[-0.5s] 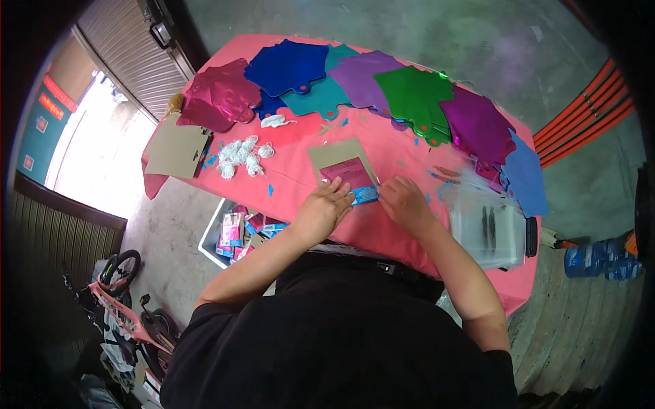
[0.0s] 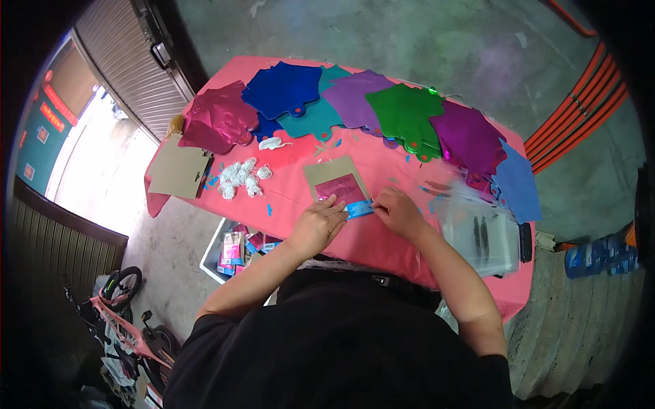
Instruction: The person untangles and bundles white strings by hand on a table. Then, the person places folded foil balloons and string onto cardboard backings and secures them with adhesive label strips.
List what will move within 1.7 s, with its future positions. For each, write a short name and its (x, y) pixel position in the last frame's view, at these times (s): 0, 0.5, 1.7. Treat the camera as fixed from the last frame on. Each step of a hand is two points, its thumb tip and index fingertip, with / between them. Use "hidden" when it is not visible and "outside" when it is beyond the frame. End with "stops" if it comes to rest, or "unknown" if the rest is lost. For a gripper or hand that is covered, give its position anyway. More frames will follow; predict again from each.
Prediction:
pink foil balloon packet with cardboard backing and blue label: (339, 189) (340, 192) (364, 201)
left hand: (341, 222)/(345, 214) (319, 180)/(318, 167) (344, 160)/(349, 170)
right hand: (376, 211)/(378, 207) (371, 214)/(377, 208) (380, 155)/(372, 157)

